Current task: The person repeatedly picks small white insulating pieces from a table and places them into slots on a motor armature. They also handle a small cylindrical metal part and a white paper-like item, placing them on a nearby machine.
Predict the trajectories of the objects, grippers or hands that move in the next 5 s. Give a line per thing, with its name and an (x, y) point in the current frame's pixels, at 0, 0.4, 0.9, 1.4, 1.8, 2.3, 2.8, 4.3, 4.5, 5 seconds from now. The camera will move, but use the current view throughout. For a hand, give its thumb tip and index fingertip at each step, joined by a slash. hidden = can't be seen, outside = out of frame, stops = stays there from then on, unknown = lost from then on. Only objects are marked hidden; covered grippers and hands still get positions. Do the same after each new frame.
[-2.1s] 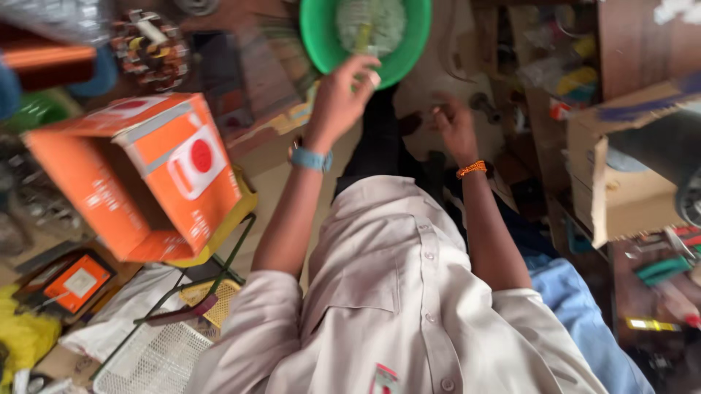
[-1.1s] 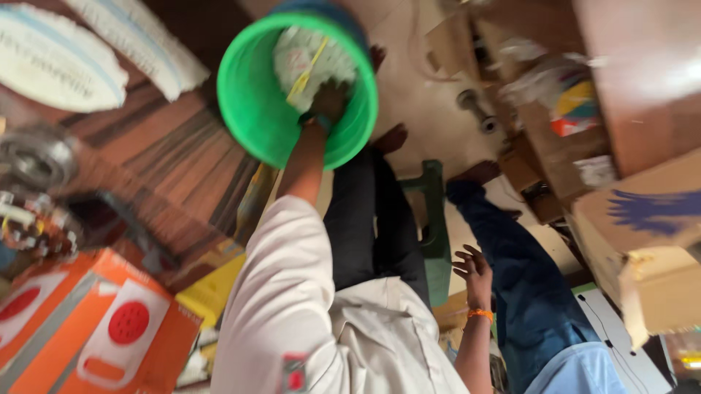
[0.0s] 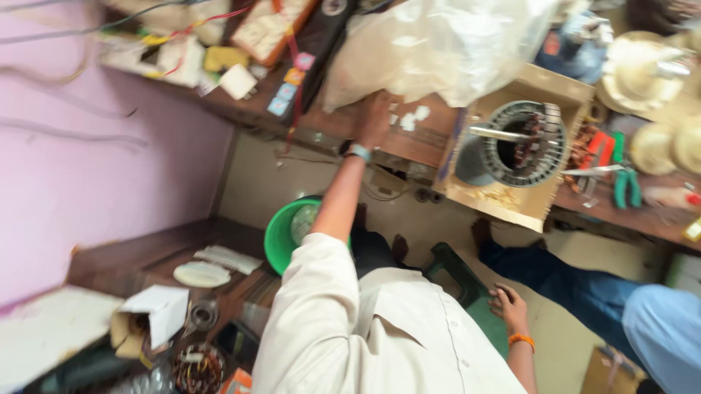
small white insulating piece: hidden (373, 102) (461, 214) (513, 202) (512, 213) (507, 200) (541, 181) (536, 144) hidden hidden
left hand: (393, 100)/(401, 89) (377, 95)/(388, 86) (454, 211)/(438, 246) (500, 227)/(492, 245) (520, 229)/(531, 214) (505, 199)/(502, 199) (525, 190)/(527, 175) (517, 172)/(526, 134) stops
right hand: (495, 282)/(491, 275) (479, 307)/(475, 301) (518, 252)/(521, 233) (516, 205)/(517, 192) (501, 211)/(500, 204) (506, 210)/(516, 198) (539, 189)/(546, 190) (537, 151)/(543, 146) (531, 145)/(535, 142) (531, 144)/(538, 139)

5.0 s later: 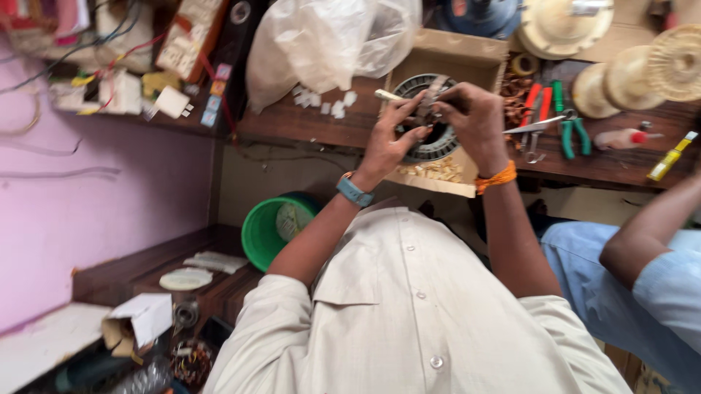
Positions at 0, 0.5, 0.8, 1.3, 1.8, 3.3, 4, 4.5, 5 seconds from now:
small white insulating piece: hidden (295, 92) (295, 92) (301, 139) (364, 172) (424, 167) (433, 111) (433, 111) hidden
left hand: (427, 132)/(424, 92) (309, 105)/(307, 88) (293, 112)/(289, 88) (305, 142)/(301, 132) (355, 173)/(356, 172) (413, 163)/(416, 160) (418, 135)/(420, 102) (423, 138)/(421, 95) (428, 136)/(427, 93)
right hand: (435, 104)/(441, 97) (514, 157)/(513, 160) (517, 171)/(516, 172) (501, 179)/(500, 178) (399, 185)/(400, 173) (427, 167)/(432, 166) (432, 112)/(438, 114) (437, 115)/(441, 110) (438, 112)/(441, 106)

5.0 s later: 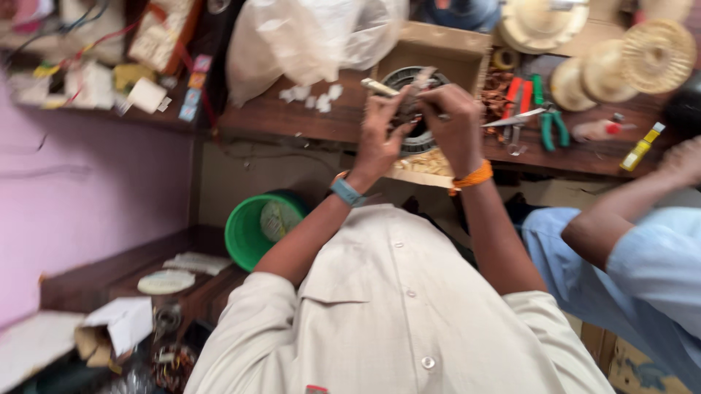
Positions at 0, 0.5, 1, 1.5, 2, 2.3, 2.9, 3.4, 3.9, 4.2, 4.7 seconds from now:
small white insulating piece: (286, 95) (286, 95) (286, 95) (287, 100) (285, 102) (284, 103) (390, 171) (399, 175) (399, 169) (399, 165) (409, 126)
left hand: (411, 125)/(410, 82) (289, 91)/(285, 86) (287, 87)/(284, 82) (297, 104)/(287, 96) (295, 101)/(279, 90) (294, 101)/(283, 97) (381, 169)/(367, 125) (389, 181)/(394, 168) (392, 170)/(377, 172) (394, 163)/(383, 168) (399, 134)/(386, 104)
right hand: (421, 101)/(423, 95) (491, 154)/(492, 152) (489, 173)/(489, 170) (491, 168)/(491, 165) (479, 174)/(478, 171) (479, 177)/(478, 174) (409, 176)/(405, 168) (396, 171)/(394, 166) (392, 176)/(393, 167) (395, 172)/(397, 166) (412, 131)/(416, 129)

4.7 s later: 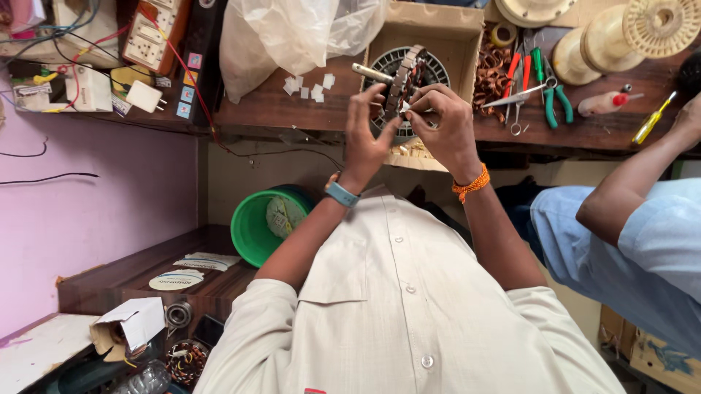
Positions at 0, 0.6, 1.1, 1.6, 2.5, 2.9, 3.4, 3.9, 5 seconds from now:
small white insulating piece: (404, 107) (406, 94) (408, 82) hidden hidden hidden hidden hidden hidden
small white insulating piece: (288, 89) (288, 89) (288, 89) (288, 89) (288, 89) (278, 86) (365, 132) (376, 159) (408, 131)
left hand: (396, 118)/(381, 88) (398, 101)/(395, 67) (401, 105)/(396, 68) (398, 106)/(397, 65) (290, 90)/(279, 83) (285, 78)/(279, 74) (360, 132)/(365, 132) (381, 176)/(389, 128) (387, 129)/(388, 129)
right hand: (410, 113)/(414, 111) (406, 82)/(412, 81) (412, 87)/(416, 79) (408, 83)/(412, 83) (504, 159)/(503, 154) (503, 165)/(502, 161) (414, 152)/(409, 147) (385, 164)/(384, 153) (409, 137)/(414, 136)

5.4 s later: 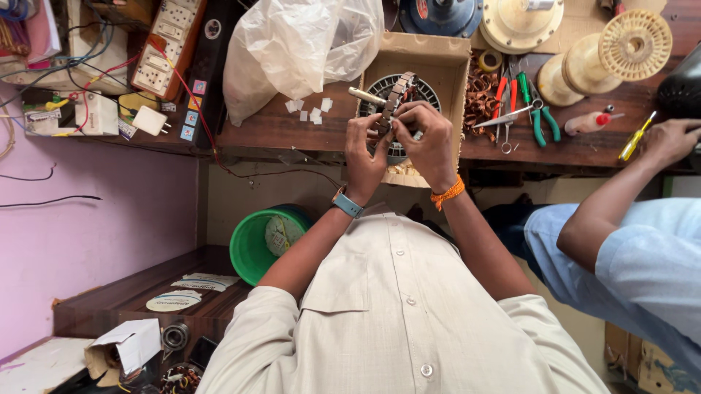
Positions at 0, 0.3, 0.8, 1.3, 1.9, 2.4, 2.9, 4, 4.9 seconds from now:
left hand: (390, 131)/(380, 112) (391, 119)/(386, 99) (392, 123)/(389, 97) (411, 119)/(391, 83) (403, 109)/(387, 97) (402, 103)/(389, 94) (404, 100)/(394, 92) (301, 113)/(298, 107) (310, 118)/(301, 102)
right hand: (394, 122)/(399, 121) (399, 104)/(407, 105) (400, 108)/(405, 108) (434, 118)/(431, 113) (459, 144)/(457, 140) (456, 143)/(453, 139) (443, 158)/(439, 154) (469, 159)/(466, 155) (447, 180)/(444, 174)

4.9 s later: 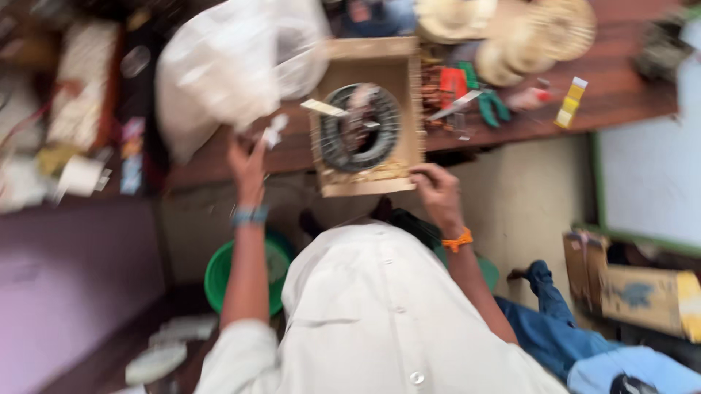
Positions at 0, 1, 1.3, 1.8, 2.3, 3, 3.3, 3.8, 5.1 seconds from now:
copper-wound motor armature with shaft: (359, 118) (359, 118) (359, 118) (359, 118) (359, 118) (343, 111) stops
small white insulating piece: hidden (295, 188) (266, 189) (303, 194) (346, 200) hidden hidden hidden hidden
left hand: (264, 138)/(250, 123) (286, 208)/(289, 199) (283, 242)/(263, 231) (297, 231)/(290, 228) (348, 204)/(341, 210) (341, 138)/(334, 113) (344, 133)/(336, 105) (346, 132)/(333, 101) (349, 118)/(336, 101)
right hand: (414, 176)/(410, 172) (291, 205)/(283, 204) (268, 204)/(261, 204) (289, 198)/(282, 194) (352, 204)/(350, 197) (350, 119)/(354, 118) (352, 114)/(356, 113) (353, 122)/(352, 112) (423, 148)/(419, 145)

